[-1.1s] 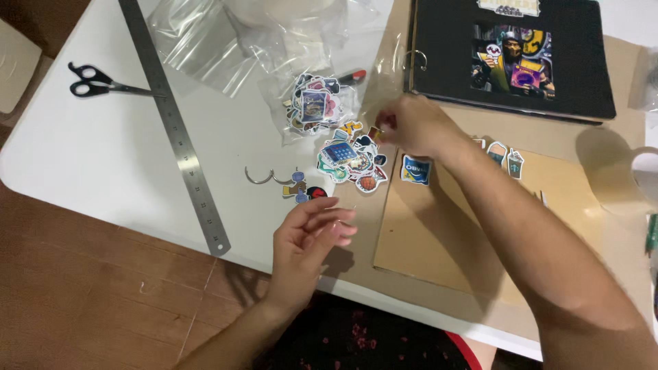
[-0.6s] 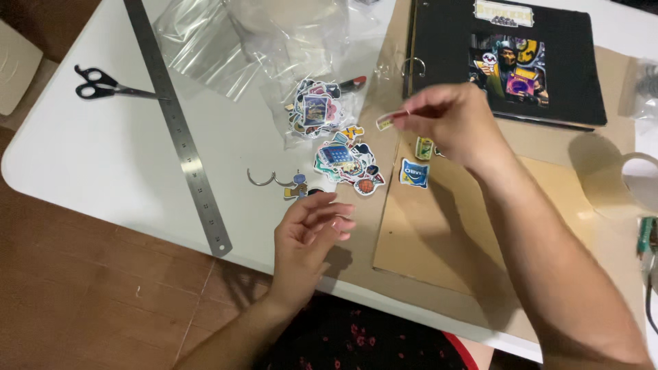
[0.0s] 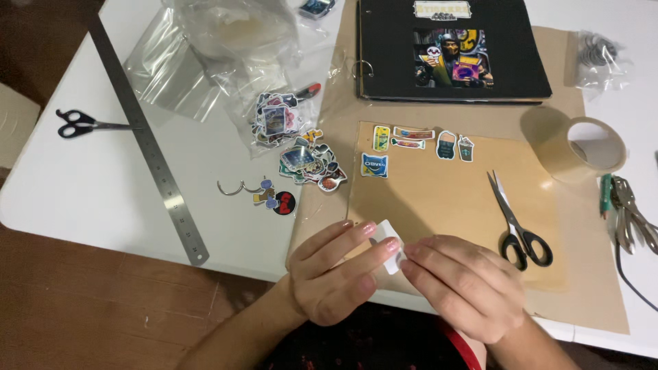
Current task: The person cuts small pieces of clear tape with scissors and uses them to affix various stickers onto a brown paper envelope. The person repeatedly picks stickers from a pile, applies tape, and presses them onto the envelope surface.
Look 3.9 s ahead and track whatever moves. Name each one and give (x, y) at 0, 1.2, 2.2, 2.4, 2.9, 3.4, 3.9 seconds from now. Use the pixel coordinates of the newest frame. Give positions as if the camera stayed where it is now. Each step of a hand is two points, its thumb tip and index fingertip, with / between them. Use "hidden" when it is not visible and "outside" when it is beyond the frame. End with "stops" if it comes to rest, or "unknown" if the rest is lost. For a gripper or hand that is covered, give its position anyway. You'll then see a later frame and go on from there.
small yellow and pink sticker: (388, 247) (386, 254) (385, 236) (383, 202) (374, 189) stops
left hand: (377, 273)/(369, 279) (367, 297)/(375, 288) (383, 248)/(350, 194) (365, 235)/(327, 193) (377, 231)/(357, 179) (376, 232)/(364, 187) (374, 230)/(361, 183)
right hand: (421, 280)/(405, 261) (394, 273)/(395, 261) (396, 241)/(397, 231) (391, 203)/(393, 198) (383, 189)/(382, 182) (385, 187)/(379, 181) (384, 186)/(376, 180)

